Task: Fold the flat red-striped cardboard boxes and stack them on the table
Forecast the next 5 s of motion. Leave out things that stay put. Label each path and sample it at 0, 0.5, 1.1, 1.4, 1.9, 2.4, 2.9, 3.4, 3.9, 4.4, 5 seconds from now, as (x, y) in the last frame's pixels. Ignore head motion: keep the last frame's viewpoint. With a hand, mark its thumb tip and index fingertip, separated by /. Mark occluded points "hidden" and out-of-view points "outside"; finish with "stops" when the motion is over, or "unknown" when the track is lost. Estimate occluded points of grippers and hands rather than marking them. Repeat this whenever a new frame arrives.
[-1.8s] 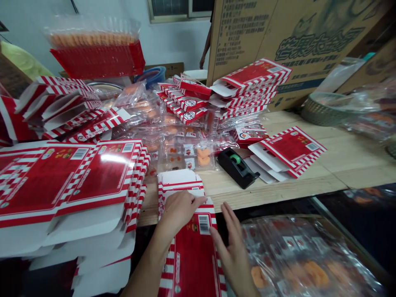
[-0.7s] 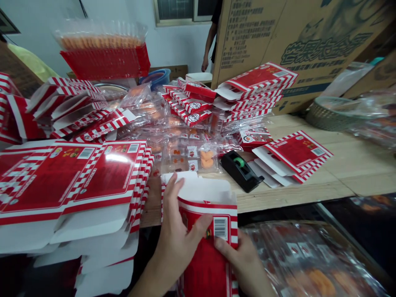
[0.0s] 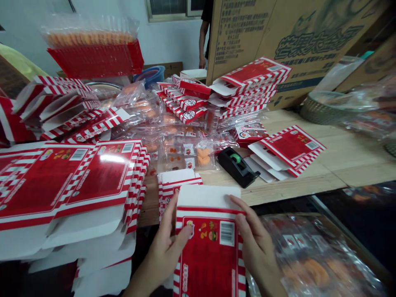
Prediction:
red-striped cardboard box: (209, 252) (210, 257) (216, 266) (218, 269) (220, 276) (219, 273) (213, 265) (209, 262) (209, 254) (217, 258) (220, 276)
left hand: (185, 222)/(178, 196) (181, 214)/(185, 204) (190, 219)/(192, 215) (194, 222)/(190, 205) (199, 231)/(202, 210) (194, 230)/(202, 216) (184, 219)/(193, 219) (172, 210)/(179, 210) (179, 205)/(184, 204) (188, 204)/(197, 204) (226, 229)/(235, 238)
right hand: (235, 213)/(228, 199) (236, 209)/(230, 194) (216, 213)/(211, 210) (216, 219)/(210, 222) (208, 217)/(209, 222) (212, 228)/(203, 232) (237, 267)/(223, 234) (252, 164)/(253, 171) (252, 170)/(253, 174) (254, 181)/(256, 190) (240, 256)/(247, 240)

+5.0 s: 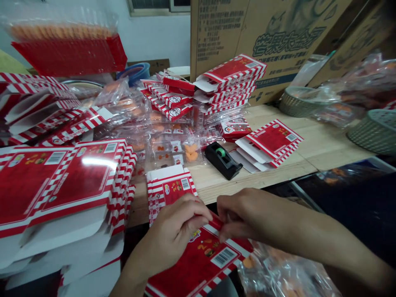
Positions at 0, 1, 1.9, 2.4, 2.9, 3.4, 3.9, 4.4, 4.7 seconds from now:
red-striped cardboard box: (198, 260) (32, 181) stops
red-striped cardboard box: (173, 188) (173, 188) (189, 214) (175, 215) (180, 234) (196, 234) (193, 253) (196, 270) (194, 266)
right hand: (219, 240)/(225, 225) (80, 156)/(89, 139) (198, 205)/(193, 187) (181, 255)/(183, 213) (185, 284)/(171, 235) (216, 222)/(229, 189) (223, 208)/(216, 198) (204, 218)/(207, 219) (198, 210)/(197, 214)

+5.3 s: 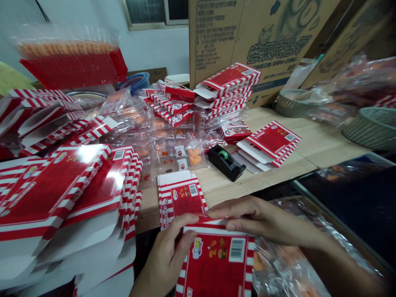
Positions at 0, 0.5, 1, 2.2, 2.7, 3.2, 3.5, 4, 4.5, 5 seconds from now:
red-striped cardboard box: (215, 262) (211, 264) (208, 266) (207, 259) (223, 267) (218, 267) (202, 225) (34, 189) stops
red-striped cardboard box: (184, 196) (184, 196) (184, 196) (184, 196) (184, 196) (184, 196) (184, 196) (184, 196) (195, 219) (201, 226)
left hand: (189, 232)/(199, 219) (180, 227)/(184, 216) (184, 228)/(196, 227) (184, 218)/(185, 221) (205, 225)/(211, 228) (198, 231)/(192, 237) (131, 200)/(138, 185) (190, 234)/(188, 212) (193, 243)/(194, 216) (188, 201)/(184, 184)
right hand: (226, 224)/(209, 218) (242, 250)/(224, 220) (225, 253)/(215, 239) (239, 172)/(239, 178) (236, 243)/(195, 203) (229, 231)/(197, 217) (234, 220)/(218, 172) (107, 154)/(103, 146) (206, 198)/(205, 189) (204, 208)/(196, 196)

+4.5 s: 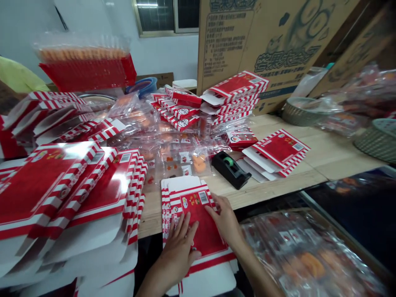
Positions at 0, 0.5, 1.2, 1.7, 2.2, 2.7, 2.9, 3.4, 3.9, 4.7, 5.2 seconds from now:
red-striped cardboard box: (198, 227) (206, 236) (200, 251) (224, 218) (223, 225) (211, 236) (210, 238) (210, 256) (214, 259) (227, 270) (228, 270)
stack of flat red-striped boxes: (189, 235) (189, 235) (189, 235) (192, 233) (183, 215) (190, 197) stops
left hand: (195, 253)/(197, 223) (192, 208)/(188, 191) (201, 196)/(195, 210) (188, 208)/(185, 195) (178, 194)/(175, 183) (190, 217)/(178, 192) (188, 220)/(168, 192) (183, 213)/(183, 205) (182, 216)/(184, 212) (195, 230)/(190, 212) (196, 233)/(195, 211)
right hand: (210, 205)/(209, 196) (209, 217)/(201, 204) (200, 237)/(189, 217) (226, 210)/(225, 207) (231, 203)/(226, 206) (230, 212)/(233, 194) (233, 216)/(232, 192) (234, 208)/(223, 210) (233, 206)/(224, 188) (215, 220)/(223, 214) (212, 219)/(218, 222)

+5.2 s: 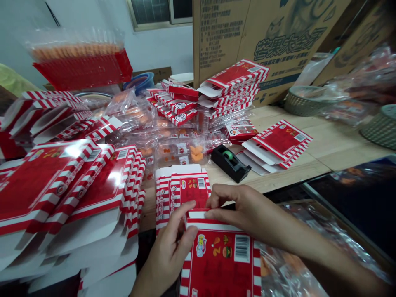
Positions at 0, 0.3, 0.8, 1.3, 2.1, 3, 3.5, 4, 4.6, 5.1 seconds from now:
red-striped cardboard box: (222, 260) (217, 261) (213, 255) (206, 247) (214, 248) (223, 254) (199, 165) outside (14, 173) (14, 173)
red-striped cardboard box: (189, 188) (189, 188) (189, 188) (189, 188) (189, 188) (189, 188) (189, 188) (189, 188) (200, 210) (196, 238)
left hand: (192, 225)/(191, 204) (184, 226)/(188, 213) (178, 220)/(183, 212) (172, 211)/(175, 204) (201, 204)/(212, 201) (200, 209)/(208, 207) (161, 204)/(161, 192) (206, 251)/(193, 211) (215, 253)/(206, 216) (193, 187)/(192, 190)
right hand: (207, 211)/(213, 214) (216, 219)/(208, 219) (231, 226)/(217, 211) (242, 162)/(242, 166) (252, 190)/(239, 173) (236, 214)/(217, 225) (207, 156)/(204, 139) (4, 181)/(28, 157) (209, 192)/(212, 186) (211, 223)/(203, 204)

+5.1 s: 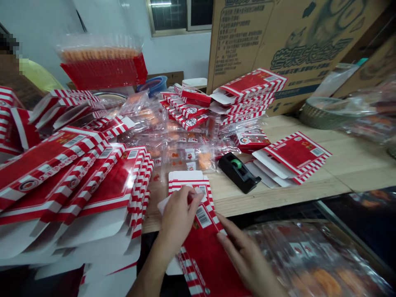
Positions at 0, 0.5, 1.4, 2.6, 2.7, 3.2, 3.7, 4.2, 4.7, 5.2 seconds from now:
red-striped cardboard box: (201, 247) (199, 250) (209, 262) (217, 277) (213, 275) (212, 266) (221, 272) (220, 257) (240, 272) (257, 294)
left hand: (201, 194)/(199, 197) (204, 207)/(199, 223) (185, 221)/(191, 223) (187, 234)/(193, 221) (184, 232)/(192, 225) (181, 223)/(187, 223) (180, 223)/(183, 221) (179, 206)/(181, 206) (215, 216)/(224, 218) (217, 230)/(225, 238)
right hand: (217, 233)/(209, 212) (202, 253)/(190, 234) (239, 216)/(236, 203) (219, 237)/(207, 238) (225, 235)/(211, 231) (238, 257)/(226, 237) (254, 172)/(254, 176) (254, 182)/(252, 185) (259, 255)/(273, 265) (255, 272)/(242, 246)

